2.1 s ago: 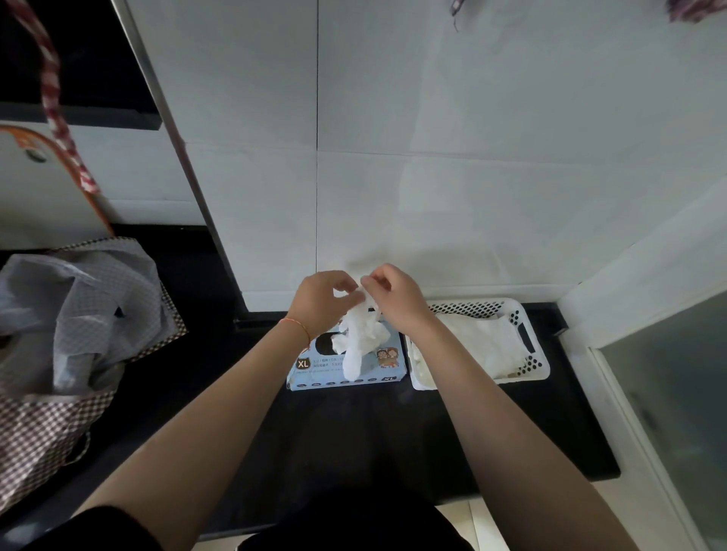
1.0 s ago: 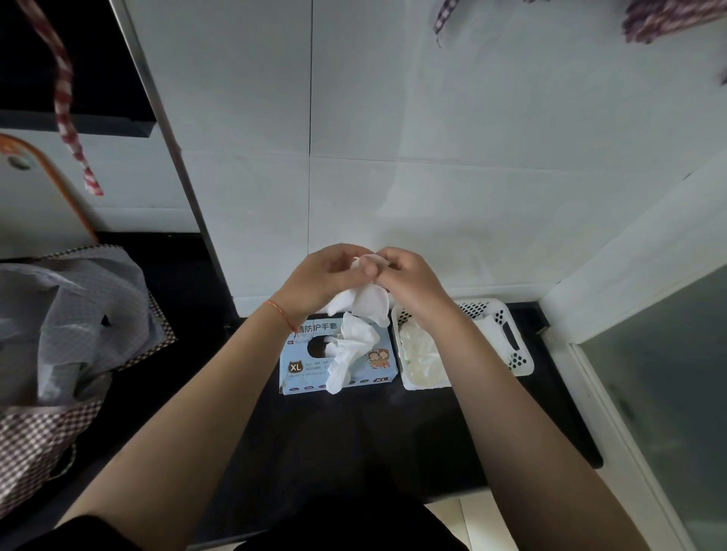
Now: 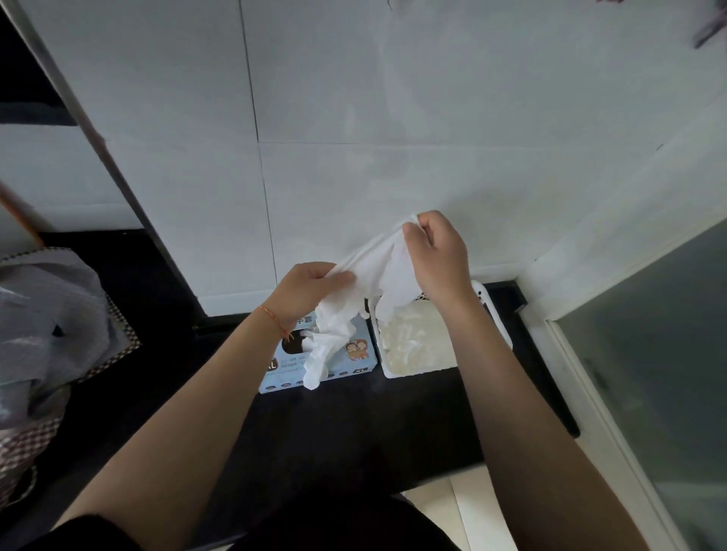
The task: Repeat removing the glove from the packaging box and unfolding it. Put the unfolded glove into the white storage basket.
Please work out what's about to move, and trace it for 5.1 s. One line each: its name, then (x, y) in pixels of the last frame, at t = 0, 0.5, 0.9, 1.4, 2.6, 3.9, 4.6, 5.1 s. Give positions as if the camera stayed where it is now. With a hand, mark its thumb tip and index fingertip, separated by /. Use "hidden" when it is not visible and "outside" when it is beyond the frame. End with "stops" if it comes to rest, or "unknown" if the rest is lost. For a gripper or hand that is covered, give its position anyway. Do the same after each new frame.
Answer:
white disposable glove: (373, 273) (420, 328) (443, 324) (448, 326) (440, 328) (440, 328) (440, 328) hidden
white disposable glove: (323, 350) (323, 350) (323, 350) (323, 350) (323, 350) (325, 330) (337, 332) (331, 315)
left hand: (352, 275)/(333, 296) (392, 310)/(381, 320) (406, 297)/(398, 290) (439, 353)/(430, 311) (439, 361)/(422, 314) (312, 309)/(312, 312) (340, 309)/(339, 300) (322, 265)/(315, 296)
right hand: (411, 226)/(413, 239) (452, 308)/(454, 316) (474, 297)/(473, 305) (472, 309)/(468, 294) (430, 351)/(432, 314) (342, 316)/(344, 319) (332, 280)/(336, 289) (330, 278)/(339, 287)

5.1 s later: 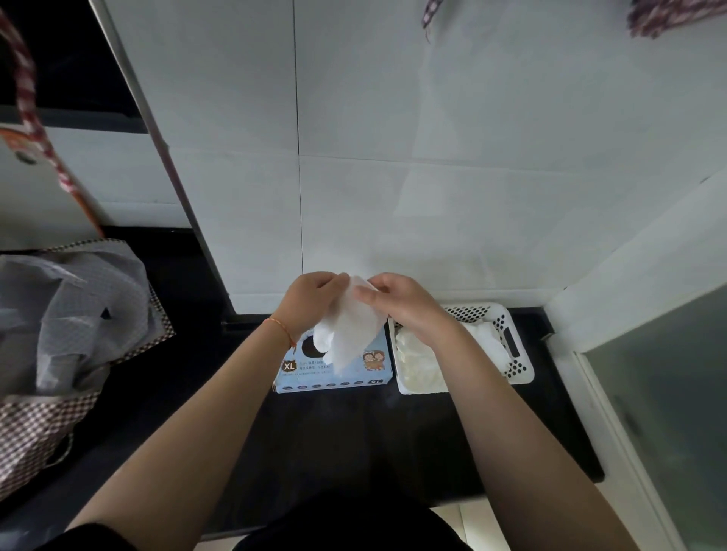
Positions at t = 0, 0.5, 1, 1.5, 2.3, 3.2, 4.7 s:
white disposable glove: (350, 322) (368, 326) (408, 311) (440, 346) (459, 350) stops
white disposable glove: hidden hidden hidden hidden (362, 339) (362, 339) (341, 346)
left hand: (345, 272)/(336, 302) (364, 310)/(364, 314) (373, 294)/(375, 306) (415, 310)/(418, 321) (464, 372)/(450, 326) (454, 356)/(442, 319) (333, 389)/(318, 322)
right hand: (351, 285)/(360, 295) (381, 306)/(381, 294) (440, 279)/(441, 284) (481, 334)/(480, 322) (465, 341)/(460, 326) (454, 317)/(454, 322) (350, 343)/(358, 349)

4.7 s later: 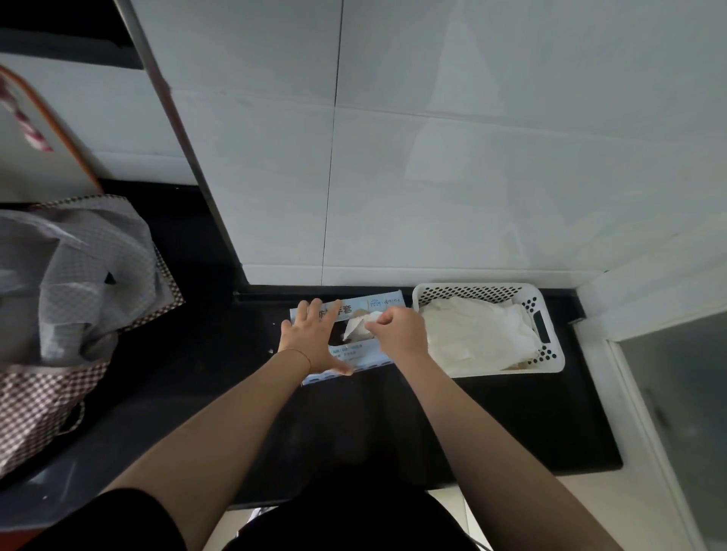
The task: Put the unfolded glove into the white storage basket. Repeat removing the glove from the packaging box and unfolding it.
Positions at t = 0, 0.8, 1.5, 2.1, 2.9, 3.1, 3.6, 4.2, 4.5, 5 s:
white disposable glove: (361, 326) (365, 327) (362, 326) (364, 333) (378, 292) (383, 315) (398, 311) (417, 318) (430, 304) (460, 327)
left hand: (352, 370)/(336, 298) (349, 357)/(342, 298) (342, 352)/(332, 290) (344, 350)/(331, 289) (352, 262)/(358, 255) (383, 278)/(384, 283) (350, 297)/(350, 280) (410, 286)/(404, 301) (411, 297)/(386, 314) (442, 300)/(432, 301)
right hand: (371, 322)/(380, 329) (383, 315)/(394, 320) (393, 335)/(419, 333) (386, 309)/(376, 312) (398, 242)/(392, 251) (387, 251)/(387, 260) (412, 281)/(433, 299) (449, 252)/(452, 264) (461, 259)/(460, 274) (498, 319)/(487, 314)

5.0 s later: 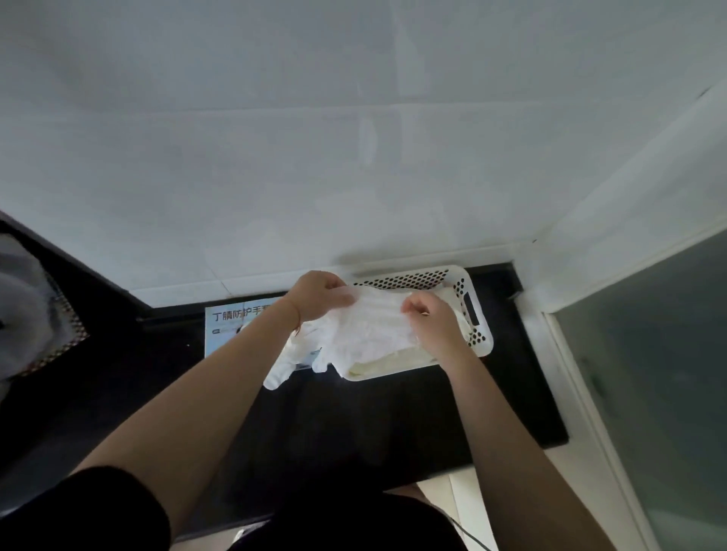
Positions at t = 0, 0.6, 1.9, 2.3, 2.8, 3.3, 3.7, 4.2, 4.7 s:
white disposable glove: (366, 326) (430, 321) (409, 329) stops
white disposable glove: (286, 358) (286, 358) (288, 340) (288, 341) (264, 326) (267, 319) (261, 334) (287, 310) (303, 299)
light blue glove box: (269, 337) (269, 337) (269, 337) (269, 337) (259, 335) (256, 326) (272, 340) stops
left hand: (354, 297)/(346, 299) (414, 317)/(407, 295) (277, 336)/(272, 330) (278, 331)/(271, 337) (244, 269)/(250, 275) (273, 275)/(272, 284) (256, 293)/(260, 300) (269, 348)/(266, 310) (249, 316)/(255, 294)
right hand: (412, 311)/(401, 307) (454, 316)/(434, 296) (324, 330)/(309, 310) (305, 332)/(293, 318) (309, 300)/(304, 280) (289, 306)/(292, 299) (289, 308)/(287, 321) (300, 274)/(305, 288) (287, 269)/(295, 283)

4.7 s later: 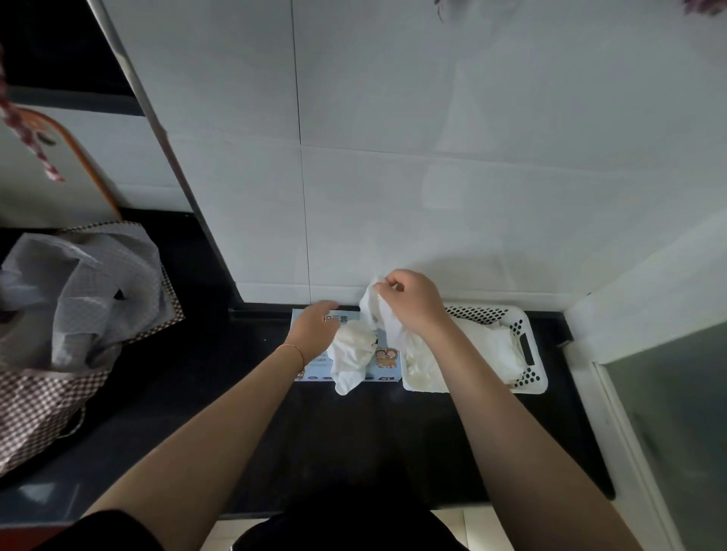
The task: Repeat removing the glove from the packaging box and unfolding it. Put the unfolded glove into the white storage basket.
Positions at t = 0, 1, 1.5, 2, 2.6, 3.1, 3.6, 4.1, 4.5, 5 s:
white disposable glove: (383, 311) (398, 321) (430, 302) (433, 306) (450, 352) (473, 353) stops
left hand: (334, 319)/(338, 302) (371, 325)/(384, 306) (416, 313)/(418, 311) (409, 303)/(408, 307) (430, 318)/(428, 321) (443, 313)/(451, 304) (468, 371)/(458, 325) (471, 381)/(457, 329) (473, 380)/(456, 328) (377, 343)/(366, 304)
right hand: (379, 282)/(385, 295) (417, 278)/(428, 297) (448, 258)/(452, 264) (489, 262)/(485, 272) (494, 343)/(490, 337) (515, 334)/(514, 336) (516, 339)/(511, 330) (462, 358)/(474, 333) (472, 358)/(479, 332) (397, 327)/(395, 331)

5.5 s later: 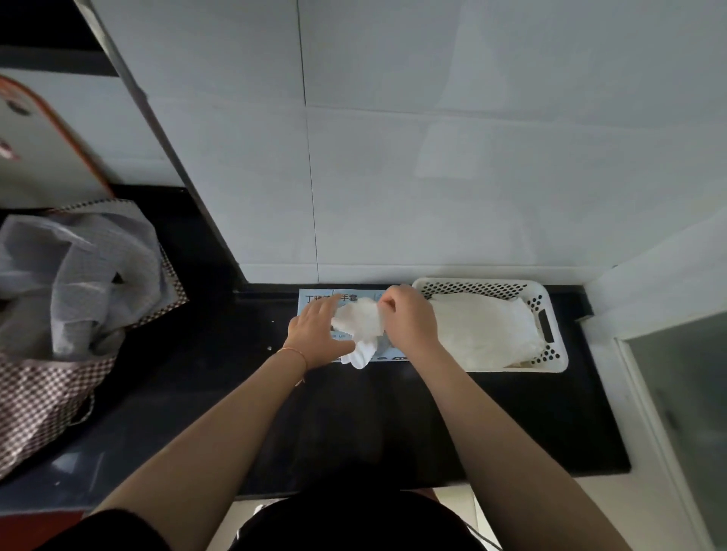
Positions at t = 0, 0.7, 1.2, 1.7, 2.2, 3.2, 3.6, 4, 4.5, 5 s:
white disposable glove: (361, 324) (383, 299) (375, 305) (364, 307) (388, 314) (423, 289) (454, 332) (481, 326) (494, 331) (497, 330)
left hand: (351, 341)/(338, 293) (349, 347)/(335, 294) (365, 307)/(370, 266) (340, 271)/(348, 279) (371, 286)/(388, 283) (403, 297)/(383, 305) (429, 308)/(421, 315) (454, 297)/(451, 285) (486, 350)/(477, 307) (492, 350)/(481, 303)
right hand: (390, 301)/(387, 311) (419, 277)/(413, 283) (378, 291)/(379, 283) (396, 292)/(406, 298) (407, 260)/(411, 266) (470, 253)/(472, 257) (501, 316)/(509, 302) (531, 316)/(516, 313) (536, 320)/(519, 309) (536, 316)/(529, 307)

